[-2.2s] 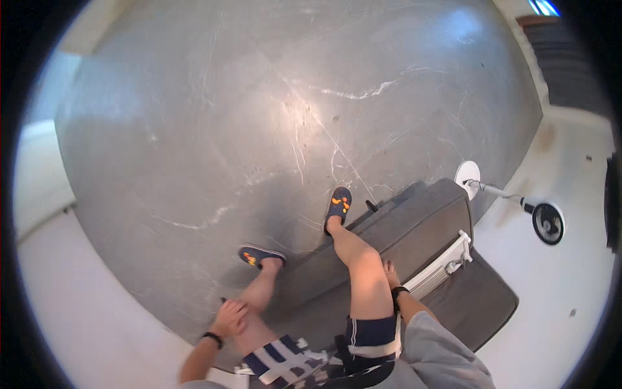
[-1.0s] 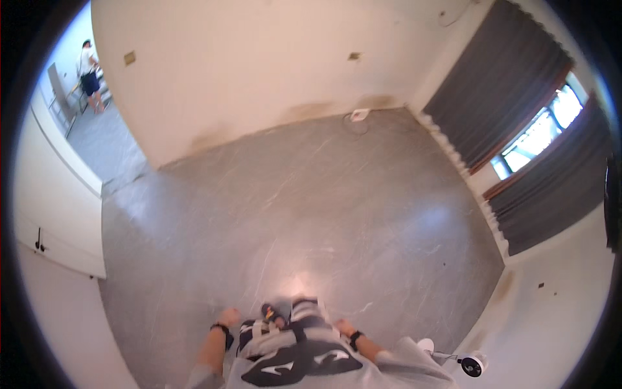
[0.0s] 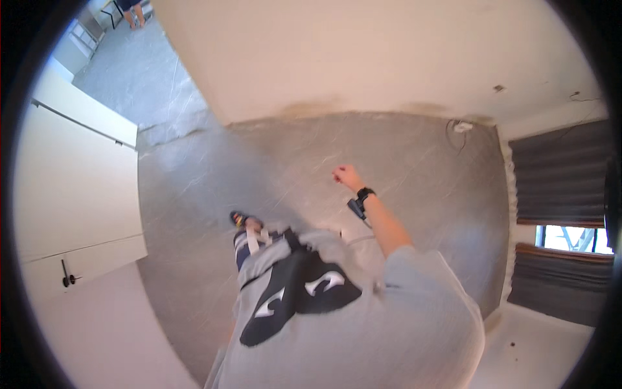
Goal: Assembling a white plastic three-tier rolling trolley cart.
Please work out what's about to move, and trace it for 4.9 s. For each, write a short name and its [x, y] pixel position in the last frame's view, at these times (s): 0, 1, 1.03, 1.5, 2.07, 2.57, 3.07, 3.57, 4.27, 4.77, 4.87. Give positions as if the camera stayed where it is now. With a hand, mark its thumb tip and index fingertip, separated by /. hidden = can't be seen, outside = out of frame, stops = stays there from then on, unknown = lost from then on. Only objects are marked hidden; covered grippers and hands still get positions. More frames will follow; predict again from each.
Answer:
left hand: [244, 275]/[249, 277] [131, 146]/[131, 147] [129, 142]/[129, 144] [148, 51]/[148, 54] [201, 31]/[202, 32] outside outside outside outside/[390, 0] outside [402, 2]/[399, 3]
right hand: [335, 174]/[336, 180] [226, 66]/[230, 71] [222, 66]/[228, 70] [199, 87]/[211, 98] [172, 118]/[170, 120] [270, 24]/[268, 25] [331, 25]/[328, 25] [397, 23]/[397, 24] [391, 21]/[388, 23] [449, 31]/[447, 32] [450, 29]/[448, 30]

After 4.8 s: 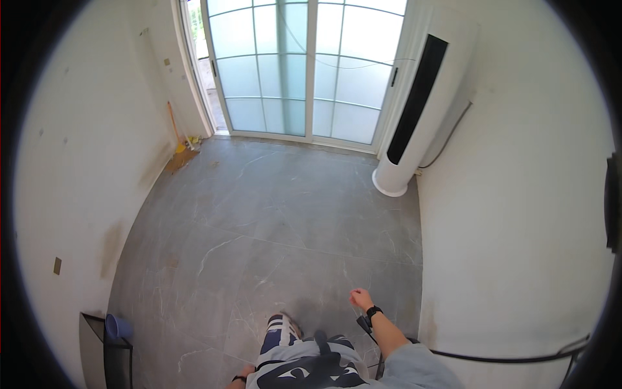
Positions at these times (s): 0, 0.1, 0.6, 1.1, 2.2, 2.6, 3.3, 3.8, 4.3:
left hand: [255, 368]/[255, 368] [262, 354]/[263, 355] [250, 231]/[249, 237] [280, 193]/[279, 199] [299, 199]/[301, 204] [292, 207]/[293, 212] [283, 244]/[286, 247] [269, 284]/[273, 286] [236, 294]/[239, 292]
right hand: [352, 293]/[350, 294] [345, 284]/[343, 285] [345, 276]/[343, 280] [397, 159]/[390, 158] [412, 116]/[404, 116] [411, 118]/[403, 117] [361, 99]/[346, 98] [319, 219]/[321, 222] [186, 191]/[187, 200]

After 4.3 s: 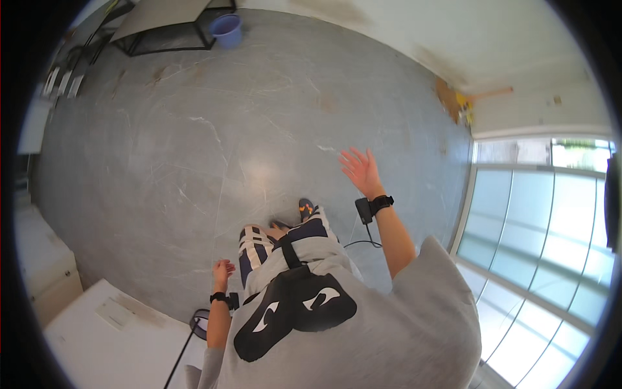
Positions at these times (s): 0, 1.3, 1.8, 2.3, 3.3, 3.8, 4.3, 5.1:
left hand: [223, 259]/[229, 258] [110, 169]/[113, 167] [75, 113]/[78, 113] [72, 111]/[75, 112] unknown
right hand: [366, 154]/[350, 150] [164, 45]/[168, 45] [126, 63]/[127, 65] [94, 47]/[96, 47] [76, 62]/[76, 64] [60, 76]/[61, 74] [61, 78]/[62, 77] unknown

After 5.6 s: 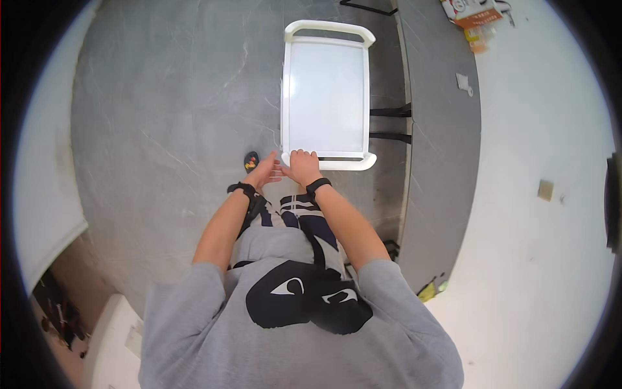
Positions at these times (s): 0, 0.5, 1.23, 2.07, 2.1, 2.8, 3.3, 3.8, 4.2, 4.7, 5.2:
white three-tier rolling trolley cart: [328, 97] [332, 104] [351, 114] [324, 95] [321, 95] [329, 54] [335, 54] [335, 52] [326, 44] stops
left hand: [275, 151]/[281, 162] [292, 146]/[303, 149] [302, 141]/[300, 138] [280, 133]/[296, 120] [277, 135]/[292, 122] [339, 133]/[345, 116] [339, 124]/[367, 119] [319, 110]/[336, 118] [311, 101]/[321, 104] [316, 100]/[325, 101] [337, 92]/[349, 86]
right hand: [282, 170]/[293, 158] [318, 177]/[327, 170] [365, 191]/[363, 182] [332, 168]/[353, 177] [333, 167]/[353, 176] [321, 177]/[319, 170] [224, 247]/[220, 242] [268, 232]/[266, 225] [273, 229]/[271, 222] [278, 222]/[274, 215] [279, 225]/[276, 219]

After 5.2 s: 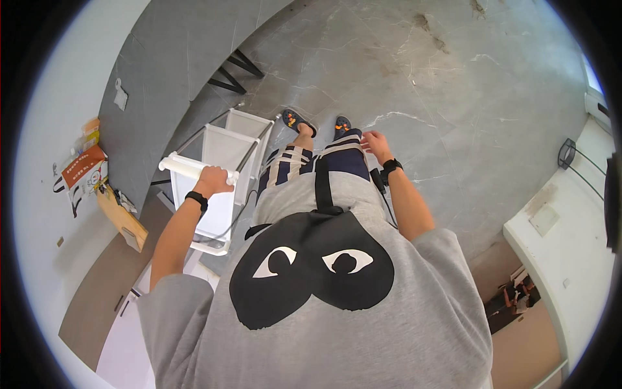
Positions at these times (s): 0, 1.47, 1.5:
white three-tier rolling trolley cart: [212, 185] [220, 170] [221, 169]
left hand: [230, 188]/[219, 180] [223, 137]/[207, 127] [228, 135]/[213, 124]
right hand: [366, 135]/[363, 136] [238, 121]/[246, 111] [240, 122]/[249, 115]

